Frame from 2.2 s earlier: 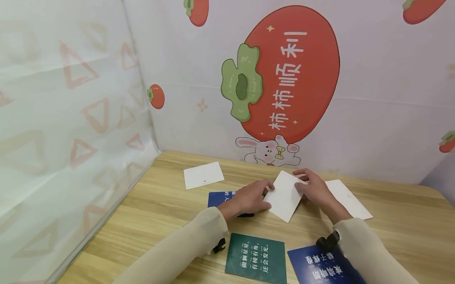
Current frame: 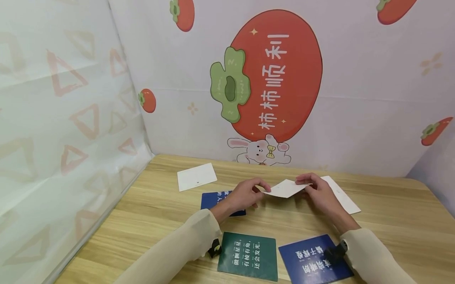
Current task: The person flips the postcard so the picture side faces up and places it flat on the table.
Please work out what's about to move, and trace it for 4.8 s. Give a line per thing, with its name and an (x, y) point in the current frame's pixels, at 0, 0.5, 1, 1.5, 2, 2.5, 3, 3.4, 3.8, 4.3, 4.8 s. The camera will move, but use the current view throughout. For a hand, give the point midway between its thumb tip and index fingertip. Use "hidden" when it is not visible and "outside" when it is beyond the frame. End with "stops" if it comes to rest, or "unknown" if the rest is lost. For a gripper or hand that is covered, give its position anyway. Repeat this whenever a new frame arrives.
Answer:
left hand: (268, 195) (268, 195) (269, 195) (267, 191) (268, 188) (266, 186) (263, 188) (263, 191) (261, 190) (275, 192) (300, 188)
right hand: (302, 184) (303, 183) (304, 179) (304, 175) (304, 176) (303, 180) (301, 184) (302, 186) (308, 185) (339, 185) (367, 189)

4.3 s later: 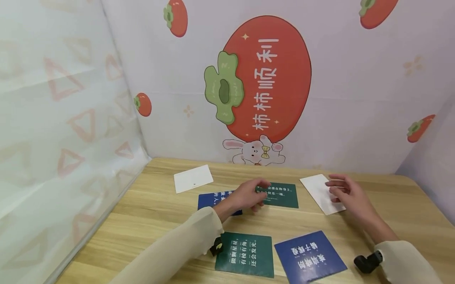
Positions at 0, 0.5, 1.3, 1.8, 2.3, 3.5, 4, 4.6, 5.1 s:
left hand: (270, 191) (294, 186) (311, 178) (308, 176) (305, 174) (305, 180) stops
right hand: (331, 182) (358, 186) (366, 192) (339, 199) (340, 198) (344, 193) (342, 192) (343, 186) (343, 193)

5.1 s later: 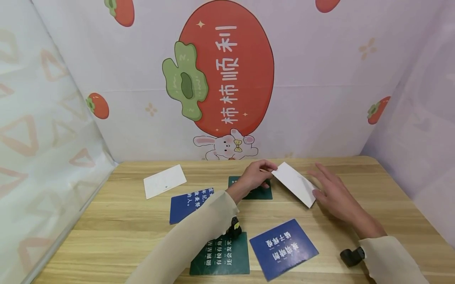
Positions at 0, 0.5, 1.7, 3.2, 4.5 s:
blue postcard with white back: (296, 185) (296, 185) (299, 182) (299, 187) (296, 196)
left hand: (276, 173) (276, 173) (278, 171) (279, 171) (244, 167)
right hand: (313, 182) (312, 190) (312, 189) (325, 173) (301, 190)

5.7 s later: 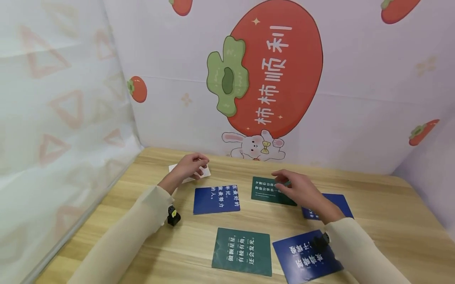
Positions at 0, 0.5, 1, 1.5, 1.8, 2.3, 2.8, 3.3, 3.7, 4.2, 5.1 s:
green postcard with white back: (189, 172) (189, 172) (189, 172) (189, 172) (189, 172) (190, 171) (192, 170) (192, 169) (191, 168) (189, 163) (192, 161)
left hand: (208, 162) (193, 159) (181, 158) (171, 157) (167, 160) (169, 163) (169, 159) (173, 161) (173, 160) (171, 156) (170, 156)
right hand: (275, 181) (248, 178) (228, 175) (210, 167) (203, 167) (200, 171) (200, 168) (203, 166) (206, 164) (204, 161) (211, 154)

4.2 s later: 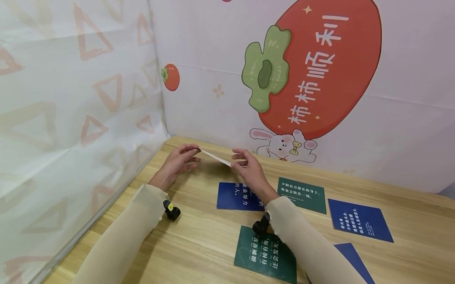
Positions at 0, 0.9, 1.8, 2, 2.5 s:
left hand: (197, 149) (196, 149) (198, 158) stops
right hand: (232, 157) (240, 150) (239, 160) stops

